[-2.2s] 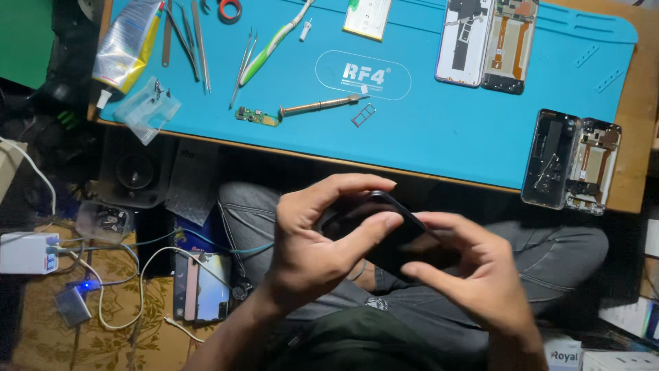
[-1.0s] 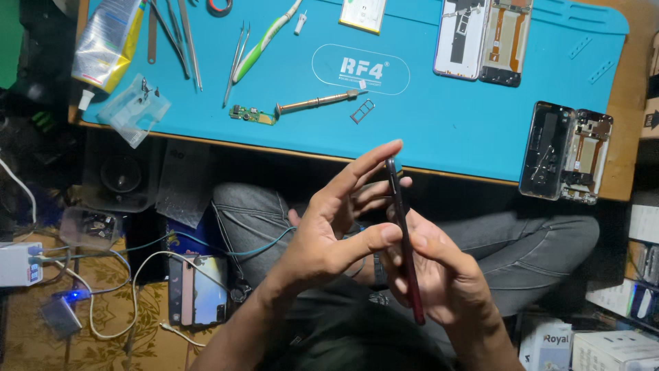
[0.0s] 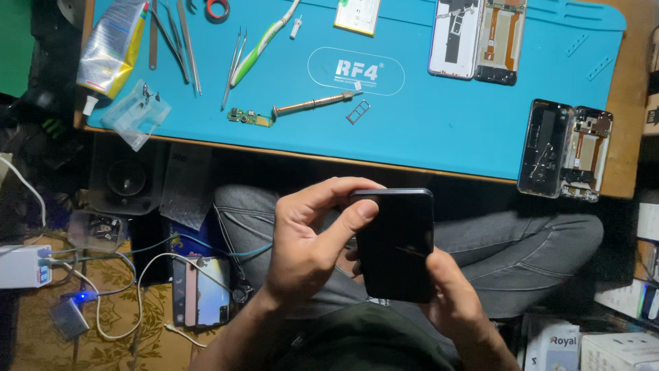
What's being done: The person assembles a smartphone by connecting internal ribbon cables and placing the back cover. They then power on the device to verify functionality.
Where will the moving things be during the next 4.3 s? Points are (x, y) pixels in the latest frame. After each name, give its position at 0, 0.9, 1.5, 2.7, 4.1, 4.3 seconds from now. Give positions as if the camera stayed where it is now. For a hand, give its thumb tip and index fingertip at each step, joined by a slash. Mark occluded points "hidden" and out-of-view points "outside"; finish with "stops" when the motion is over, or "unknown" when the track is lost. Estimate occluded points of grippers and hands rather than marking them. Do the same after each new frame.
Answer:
black and red Vivo smartphone: (395, 245) (401, 222) (432, 247) (419, 234) (412, 270) (401, 268)
left hand: (373, 205)/(382, 194) (401, 213)/(402, 210) (420, 211)/(425, 178) (405, 194)/(409, 181) (399, 270)/(400, 252) (389, 266)/(390, 254)
right hand: (427, 252)/(367, 245) (410, 231)/(422, 205) (453, 225)/(389, 240) (451, 230)/(388, 226) (414, 286)/(417, 260) (402, 282)/(407, 258)

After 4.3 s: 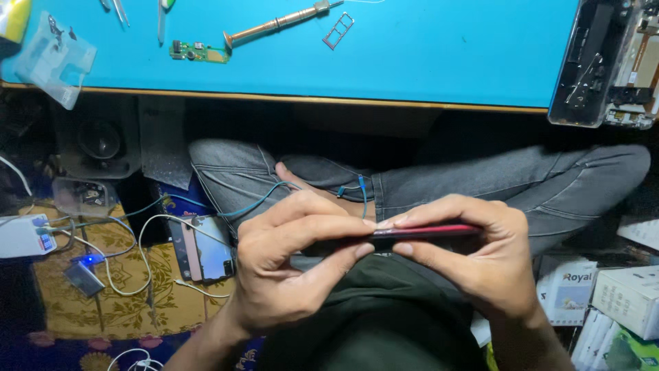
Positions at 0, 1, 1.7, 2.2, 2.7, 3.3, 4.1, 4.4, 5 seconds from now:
black and red Vivo smartphone: (389, 238) (414, 271) (391, 244) (388, 222) (413, 190) (439, 208) (432, 201) (428, 228) (431, 223)
left hand: (371, 240)/(370, 226) (385, 255)/(382, 236) (354, 264)/(377, 229) (356, 223)/(354, 207) (348, 181)/(353, 154) (385, 207)/(388, 187) (430, 258)/(443, 228) (402, 231)/(400, 165) (403, 231)/(418, 149)
right hand: (394, 250)/(399, 222) (394, 235)/(350, 195) (396, 269)/(397, 198) (376, 248)/(412, 178) (411, 208)/(434, 177) (425, 218)/(447, 194) (427, 190)/(408, 164) (439, 222)/(398, 167) (402, 244)/(434, 147)

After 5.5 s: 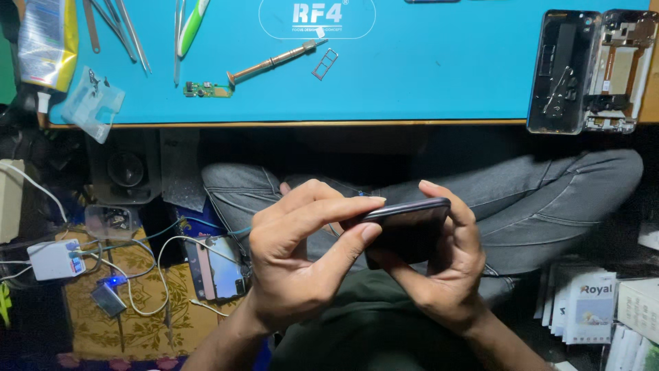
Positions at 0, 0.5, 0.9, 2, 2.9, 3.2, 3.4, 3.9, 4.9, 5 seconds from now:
black and red Vivo smartphone: (406, 229) (367, 208) (381, 220) (414, 211) (410, 201) (410, 204) (410, 204) (452, 106) (398, 41) (394, 46)
left hand: (375, 221)/(378, 200) (320, 166)/(331, 150) (345, 172)/(357, 163) (367, 204)/(368, 165) (404, 267)/(389, 191) (399, 248)/(408, 239) (400, 244)/(407, 238) (323, 144)/(328, 130) (285, 45)/(282, 46) (285, 46)/(282, 46)
right hand: (373, 259)/(426, 189) (412, 222)/(358, 200) (417, 216)/(354, 217) (437, 217)/(378, 157) (440, 163)/(370, 165) (432, 174)/(374, 178) (432, 175)/(370, 180) (504, 85)/(425, 82) (440, 23)/(385, 16) (434, 26)/(384, 19)

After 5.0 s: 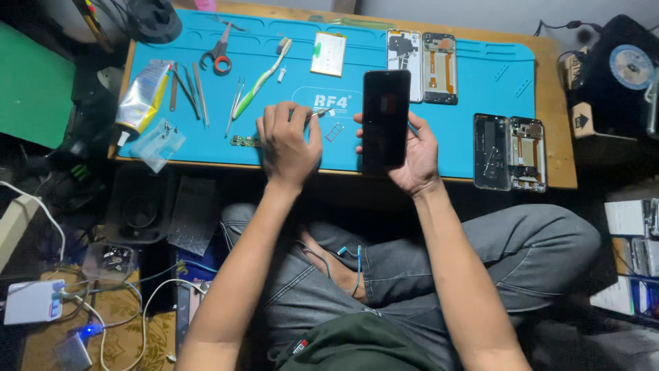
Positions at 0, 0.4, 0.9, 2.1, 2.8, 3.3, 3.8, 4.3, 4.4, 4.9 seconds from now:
black and red Vivo smartphone: (385, 122) (391, 117) (391, 121) (380, 102) (397, 100) (400, 97) (398, 101) stops
left hand: (313, 118)/(310, 118) (312, 122)/(309, 121) (312, 120)/(308, 116) (349, 96)/(357, 89) (409, 149)/(373, 73) (407, 152)/(373, 74) stops
right hand: (410, 112)/(379, 106) (415, 112)/(383, 103) (411, 107)/(385, 107) (400, 96)/(374, 87) (415, 92)/(397, 93) (420, 86)/(406, 88) (417, 92)/(398, 91) (420, 94)/(395, 91) (419, 96)/(394, 94) (417, 103)/(396, 100)

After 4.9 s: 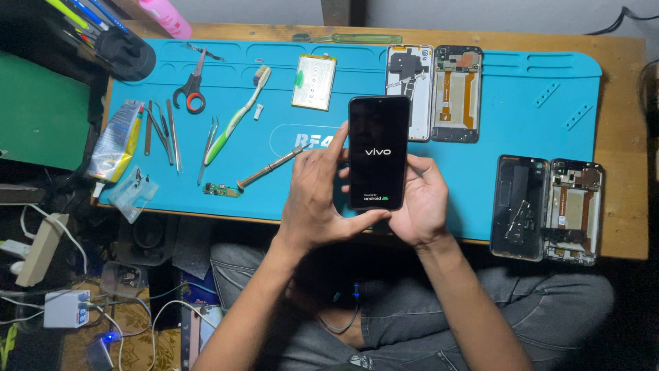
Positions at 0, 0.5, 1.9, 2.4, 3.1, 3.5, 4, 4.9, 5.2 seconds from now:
SIM card tray: hidden hidden (327, 170) (327, 163) (372, 176) stops
left hand: (387, 215)/(341, 124) (387, 214)/(343, 125) (320, 178)/(318, 177) (322, 168)/(320, 164) (364, 186)/(359, 181) (244, 61)/(248, 66) (241, 57)/(241, 63) (258, 63)/(240, 61) (258, 54)/(246, 42)
right hand: (409, 151)/(380, 149) (409, 148)/(375, 140) (402, 164)/(399, 128) (381, 170)/(422, 103) (371, 187)/(371, 180) stops

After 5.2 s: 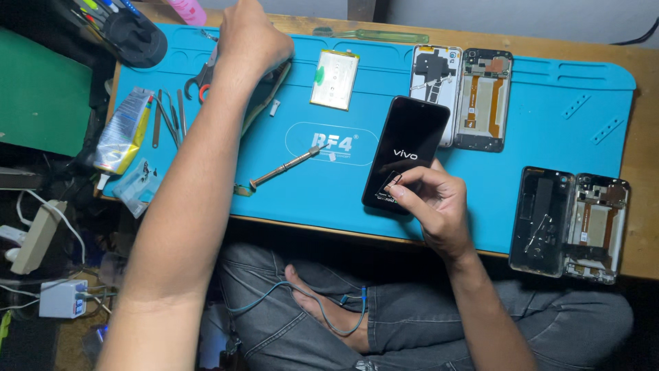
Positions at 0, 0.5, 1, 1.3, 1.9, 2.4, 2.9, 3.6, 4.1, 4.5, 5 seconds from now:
black and red Vivo smartphone: (406, 155) (408, 156) (408, 154) (408, 153) (407, 156) (404, 157) (404, 157) (403, 158) (406, 156) (403, 170) (404, 180)
SIM card tray: (393, 182) (395, 183) (395, 182) (395, 182) (390, 190) (385, 191) (387, 190) (386, 191) (386, 193) (378, 185) (359, 162)
small SIM card: hidden hidden hidden hidden (370, 186) (371, 183) (368, 182) (383, 189) (388, 188) (381, 183) (363, 159)
left hand: (275, 46)/(263, 33) (275, 40)/(266, 13) (279, 39)/(276, 50) (298, 32)/(296, 29) (375, 188)/(370, 176) (373, 183)/(376, 171) (371, 183)/(372, 172) (386, 187)/(379, 176) (392, 204)/(385, 187) (370, 185)/(371, 181) (349, 160)/(355, 161)
right hand: (393, 190)/(392, 187) (393, 189)/(393, 186) (395, 188)/(393, 188) (396, 187)/(394, 187) (393, 194)/(397, 197) (388, 197)/(393, 199) (390, 195)/(394, 199) (383, 199)/(386, 197) (392, 191)/(391, 198) (399, 193)/(392, 169) (417, 187)/(419, 123)

